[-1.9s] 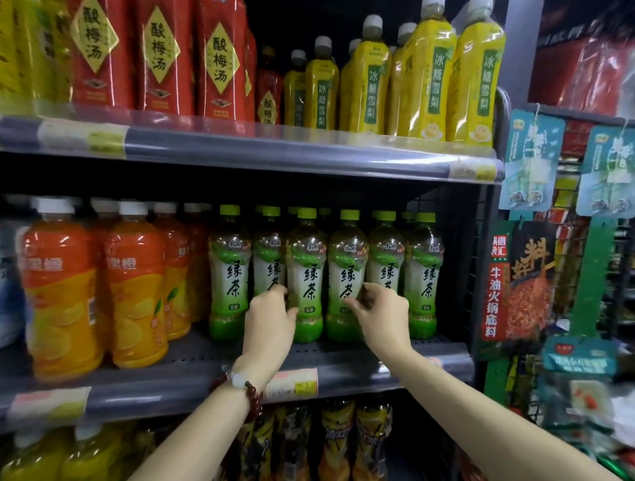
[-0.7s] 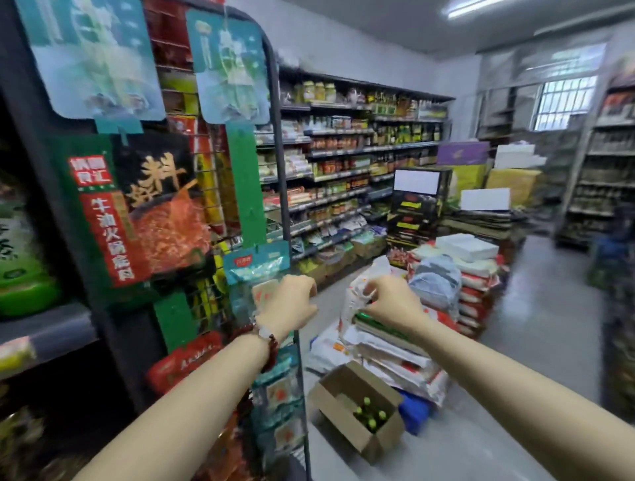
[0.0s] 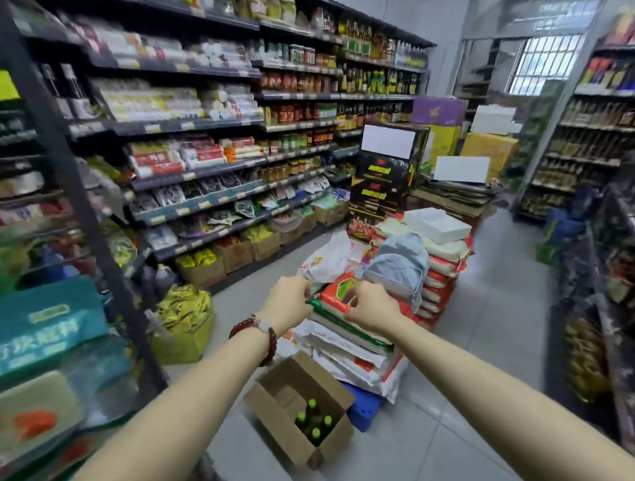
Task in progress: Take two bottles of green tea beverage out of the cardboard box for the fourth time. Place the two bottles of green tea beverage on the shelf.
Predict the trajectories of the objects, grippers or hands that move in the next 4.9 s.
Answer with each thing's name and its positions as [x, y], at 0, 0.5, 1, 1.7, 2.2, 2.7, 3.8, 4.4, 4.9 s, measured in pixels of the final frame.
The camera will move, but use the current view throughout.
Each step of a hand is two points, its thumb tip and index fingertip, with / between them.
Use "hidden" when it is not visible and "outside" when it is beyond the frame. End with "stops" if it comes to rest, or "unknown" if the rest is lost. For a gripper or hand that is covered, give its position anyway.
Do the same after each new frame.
green tea bottle with green cap: [301, 424] [301, 424] [301, 424] [305, 422] [303, 418] [304, 419] [295, 285] [286, 223] [245, 312]
green tea bottle with green cap: [312, 412] [312, 412] [312, 412] [314, 411] [313, 410] [313, 410] [313, 278] [310, 210] [275, 264]
left hand: [308, 303]/[306, 300] [316, 297]/[313, 294] [309, 372]/[302, 371] [306, 416]/[299, 408] [303, 400]/[294, 399] [306, 401]/[301, 400] [300, 264]/[293, 261] [286, 183]/[281, 181] [242, 212]/[200, 225]
right hand: [349, 312]/[349, 305] [344, 297]/[339, 292] [325, 366]/[323, 360] [314, 411]/[310, 402] [306, 398]/[307, 395] [304, 400]/[305, 399] [302, 266]/[302, 263] [285, 177]/[287, 179] [223, 202]/[221, 211]

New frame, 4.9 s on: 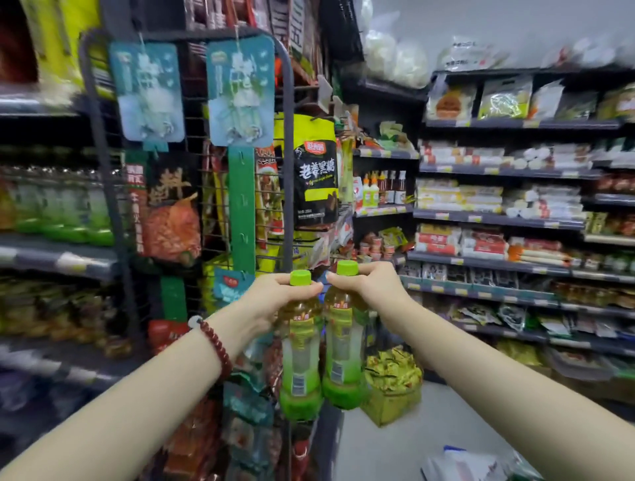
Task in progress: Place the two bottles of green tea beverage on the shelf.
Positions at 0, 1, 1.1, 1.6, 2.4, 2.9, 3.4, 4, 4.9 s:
green tea bottle with green cap: [300, 347] outside outside outside outside outside outside outside outside
green tea bottle with green cap: [345, 336] [56, 272] [36, 264] outside outside outside outside outside [1, 194]
left hand: [328, 286]/[318, 284] [28, 227]/[52, 228] [8, 220]/[31, 221] outside outside outside outside outside outside
right hand: [323, 274]/[336, 282] [34, 213]/[70, 226] [14, 207]/[49, 218] outside outside outside/[2, 153] outside/[28, 189] outside/[33, 199] [5, 238]/[29, 231]

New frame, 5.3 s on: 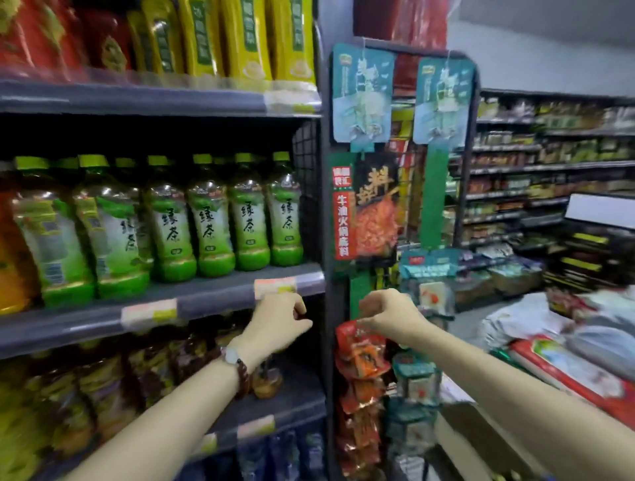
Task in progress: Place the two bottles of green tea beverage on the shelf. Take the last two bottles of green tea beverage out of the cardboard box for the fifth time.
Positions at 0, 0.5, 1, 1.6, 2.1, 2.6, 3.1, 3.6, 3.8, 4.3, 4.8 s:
green tea bottle with green cap: hidden outside outside outside outside outside [492, 478] [493, 478] [491, 464] [499, 372] [520, 273]
green tea bottle with green cap: hidden outside outside outside outside [512, 478] [507, 475] [508, 475] [507, 462] [514, 368] [538, 272]
left hand: [310, 318]/[304, 311] [480, 356]/[473, 348] [526, 336]/[519, 335] [525, 391]/[518, 389] [504, 462]/[496, 459] [506, 479]/[499, 471] [489, 459]/[483, 450] [496, 459]/[493, 455] [497, 453]/[490, 447] [506, 359]/[501, 358] [526, 252]/[524, 251]
right hand: [356, 322]/[359, 309] [507, 367]/[506, 355] [558, 346]/[558, 340] [550, 396]/[547, 392] [521, 465]/[518, 459] [510, 475]/[508, 468] [499, 460]/[499, 457] [498, 462]/[499, 460] [499, 455]/[500, 451] [505, 359]/[507, 357] [525, 253]/[525, 252]

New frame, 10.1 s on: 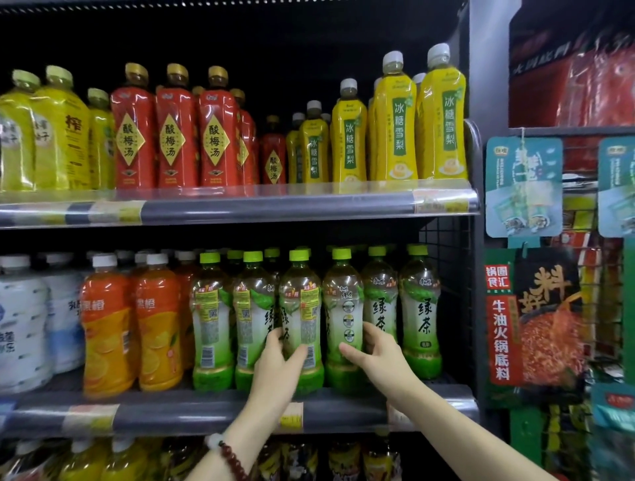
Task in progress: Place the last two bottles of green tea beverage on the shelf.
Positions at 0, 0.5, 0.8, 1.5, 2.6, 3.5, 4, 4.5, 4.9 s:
green tea bottle with green cap: [254, 320] [254, 320] [254, 320] [254, 320] [254, 320] [249, 322] [239, 322] [243, 321] [246, 322]
left hand: [309, 343]/[281, 322] [311, 348]/[278, 318] [315, 351]/[276, 322] [317, 359]/[278, 334] [205, 365]/[204, 343] [225, 348]/[203, 327] [214, 348]/[207, 326] [213, 350]/[205, 325] [216, 357]/[206, 328]
right hand: [333, 343]/[353, 318] [323, 346]/[347, 318] [333, 343]/[358, 318] [329, 348]/[357, 320] [238, 359]/[262, 338] [234, 341]/[258, 327] [220, 352]/[257, 335] [230, 350]/[273, 321] [232, 348]/[274, 325]

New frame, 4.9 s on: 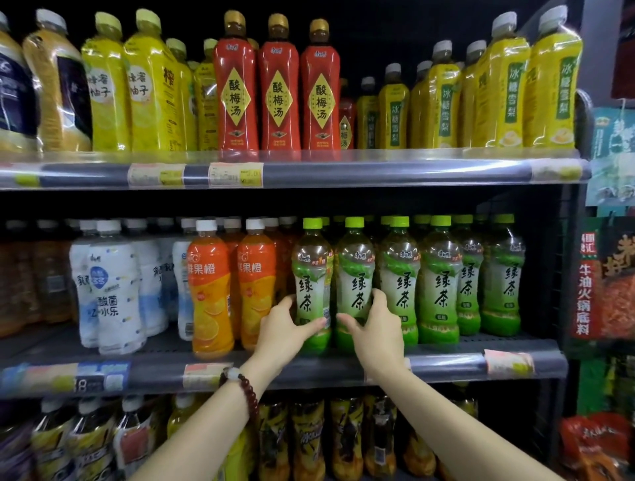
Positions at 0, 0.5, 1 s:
left hand: [327, 317]/[304, 292] [330, 324]/[305, 301] [355, 342]/[335, 312]
right hand: [340, 310]/[373, 288] [342, 326]/[368, 293] [380, 342]/[386, 312]

